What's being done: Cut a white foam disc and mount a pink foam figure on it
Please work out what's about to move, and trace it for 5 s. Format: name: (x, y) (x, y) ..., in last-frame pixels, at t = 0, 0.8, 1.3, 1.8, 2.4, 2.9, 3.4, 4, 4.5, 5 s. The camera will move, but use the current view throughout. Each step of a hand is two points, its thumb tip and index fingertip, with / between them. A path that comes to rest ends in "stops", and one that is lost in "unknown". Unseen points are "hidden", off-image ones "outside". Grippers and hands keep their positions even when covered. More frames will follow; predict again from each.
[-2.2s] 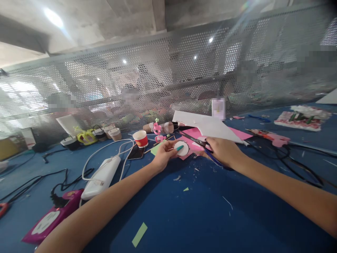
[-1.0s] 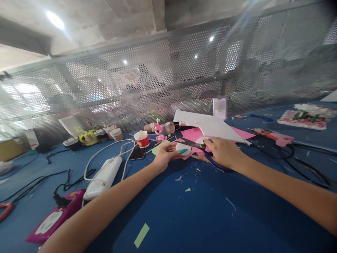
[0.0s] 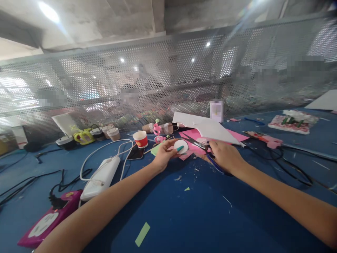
left hand: (180, 150)/(178, 141) (183, 155)/(178, 148) (184, 155)/(179, 149) (184, 156)/(181, 149) (184, 156)/(182, 148) (184, 155)/(183, 145) stops
right hand: (202, 151)/(208, 147) (199, 156)/(204, 150) (199, 157)/(206, 151) (200, 157)/(206, 150) (201, 158)/(206, 149) (202, 154)/(208, 147) stops

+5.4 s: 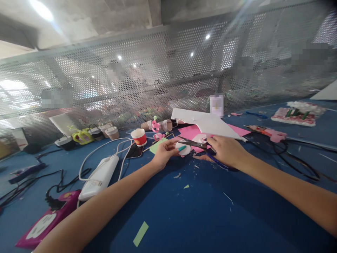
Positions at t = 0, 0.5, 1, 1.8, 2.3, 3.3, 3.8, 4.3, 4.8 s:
large scissors with blue wrapped handles: (203, 147) (203, 148) (211, 142) (203, 147) (203, 147) (203, 147) (203, 148) (205, 149) (206, 145)
left hand: (182, 150)/(181, 142) (183, 152)/(180, 144) (181, 148)/(176, 136) (181, 150)/(177, 138) (183, 152)/(177, 145) stops
right hand: (202, 153)/(207, 145) (202, 154)/(206, 147) (204, 145)/(210, 145) (201, 151)/(205, 144) (198, 155)/(204, 144) (201, 152)/(205, 144) (200, 154)/(205, 144) (200, 156)/(204, 145) (202, 150)/(207, 144)

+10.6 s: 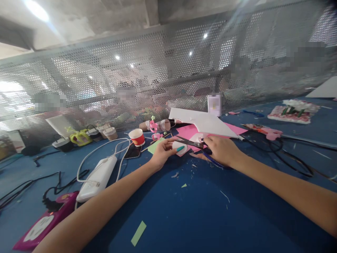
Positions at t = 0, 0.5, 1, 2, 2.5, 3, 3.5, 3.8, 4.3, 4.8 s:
large scissors with blue wrapped handles: (201, 146) (201, 147) (200, 146) (200, 147) (199, 148) (199, 147) (199, 147) (201, 149) (203, 150) (213, 139)
right hand: (198, 151)/(204, 144) (197, 155)/(202, 144) (198, 153)/(203, 143) (197, 155)/(203, 145) (199, 156)/(201, 144) (198, 155)/(203, 141) (198, 156)/(202, 143) (198, 157)/(204, 148) (198, 157)/(205, 149) (202, 139)/(212, 151)

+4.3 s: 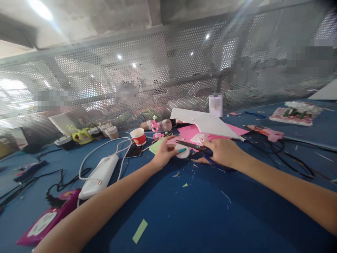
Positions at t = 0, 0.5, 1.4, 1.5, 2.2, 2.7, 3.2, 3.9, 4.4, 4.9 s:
white foam disc: (182, 151) (179, 144) (175, 141) (175, 141) (174, 141) (175, 141) (175, 141) (177, 143) stops
large scissors with blue wrapped handles: (204, 150) (215, 140) (210, 145) stops
left hand: (183, 151)/(176, 137) (180, 148)/(179, 144) (177, 145)/(171, 133) (177, 145)/(173, 134) (176, 144)/(170, 133) (180, 149)/(173, 135) (180, 148)/(172, 137) (182, 151)/(176, 135) (184, 154)/(179, 142) (183, 153)/(178, 139)
right hand: (199, 157)/(206, 149) (204, 139)/(213, 151) (208, 134)/(209, 154) (209, 134)/(209, 153) (209, 135)/(212, 153) (208, 135)/(212, 153) (209, 135)/(211, 153) stops

